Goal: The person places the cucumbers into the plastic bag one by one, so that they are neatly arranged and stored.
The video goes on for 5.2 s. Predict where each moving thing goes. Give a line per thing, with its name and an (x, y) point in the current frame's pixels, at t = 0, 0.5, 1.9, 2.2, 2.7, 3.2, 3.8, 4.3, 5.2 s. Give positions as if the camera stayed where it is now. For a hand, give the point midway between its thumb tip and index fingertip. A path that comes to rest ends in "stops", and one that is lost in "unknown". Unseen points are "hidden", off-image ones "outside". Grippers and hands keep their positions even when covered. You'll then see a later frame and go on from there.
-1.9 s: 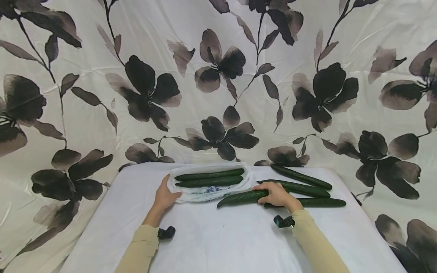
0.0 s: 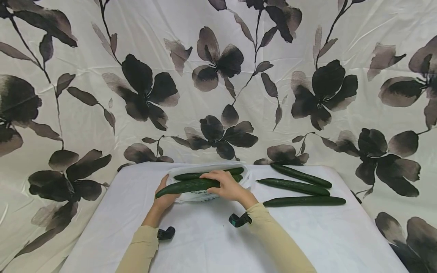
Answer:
dark green cucumber: (198, 185) (199, 183) (207, 186) (210, 186) stops
right hand: (198, 183) (196, 182) (205, 186) stops

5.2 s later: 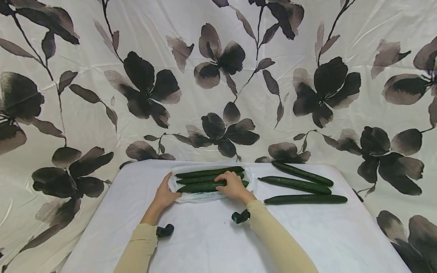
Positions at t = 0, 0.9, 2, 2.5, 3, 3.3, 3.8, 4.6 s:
long straight dark green cucumber: (305, 199) (305, 199) (305, 199) (305, 199) (305, 199) (305, 199) (304, 203) (286, 202)
right hand: (209, 184) (224, 186) (274, 185) (299, 185) (312, 191) (311, 195) (310, 203) (290, 202)

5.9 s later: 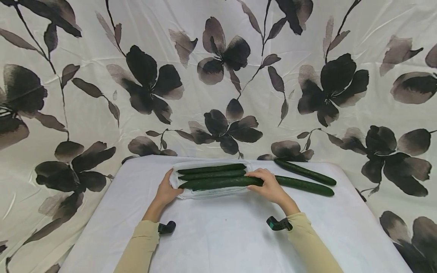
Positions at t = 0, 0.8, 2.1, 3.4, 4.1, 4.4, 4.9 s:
long straight dark green cucumber: (228, 182) (213, 177) (212, 170) stops
right hand: (239, 181) (219, 174) (211, 167) (213, 169) (218, 167) (226, 165) (226, 165)

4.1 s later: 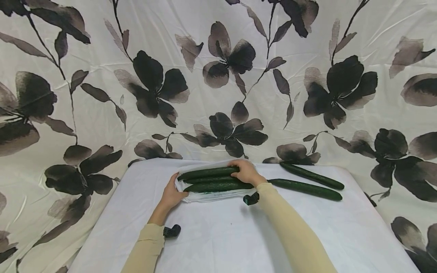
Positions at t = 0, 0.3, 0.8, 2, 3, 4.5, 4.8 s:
right hand: (223, 169) (231, 168) (231, 168) (241, 171) (284, 178) (303, 187) (302, 188)

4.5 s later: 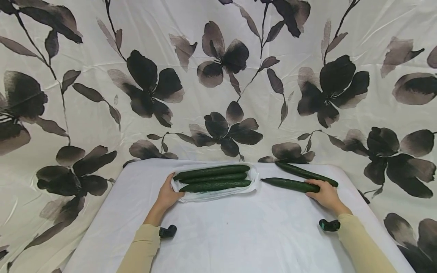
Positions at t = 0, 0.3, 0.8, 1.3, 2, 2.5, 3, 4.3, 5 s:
tapered dark green cucumber: (298, 186) (298, 185) (297, 182) (290, 176) (253, 169) (229, 169) (212, 170) (209, 176) (211, 178)
right hand: (298, 186) (297, 186) (298, 183) (292, 177) (261, 170) (239, 168) (222, 169) (215, 173) (215, 175)

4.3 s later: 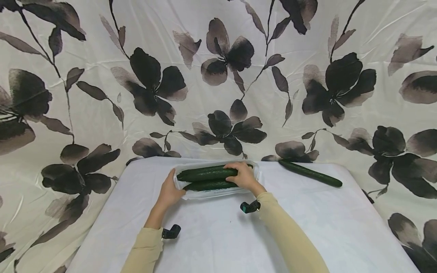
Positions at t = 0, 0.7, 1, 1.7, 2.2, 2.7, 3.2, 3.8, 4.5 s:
right hand: (218, 172) (218, 174) (218, 174) (219, 175) (219, 174) (225, 174) (240, 172) (268, 166) (295, 165)

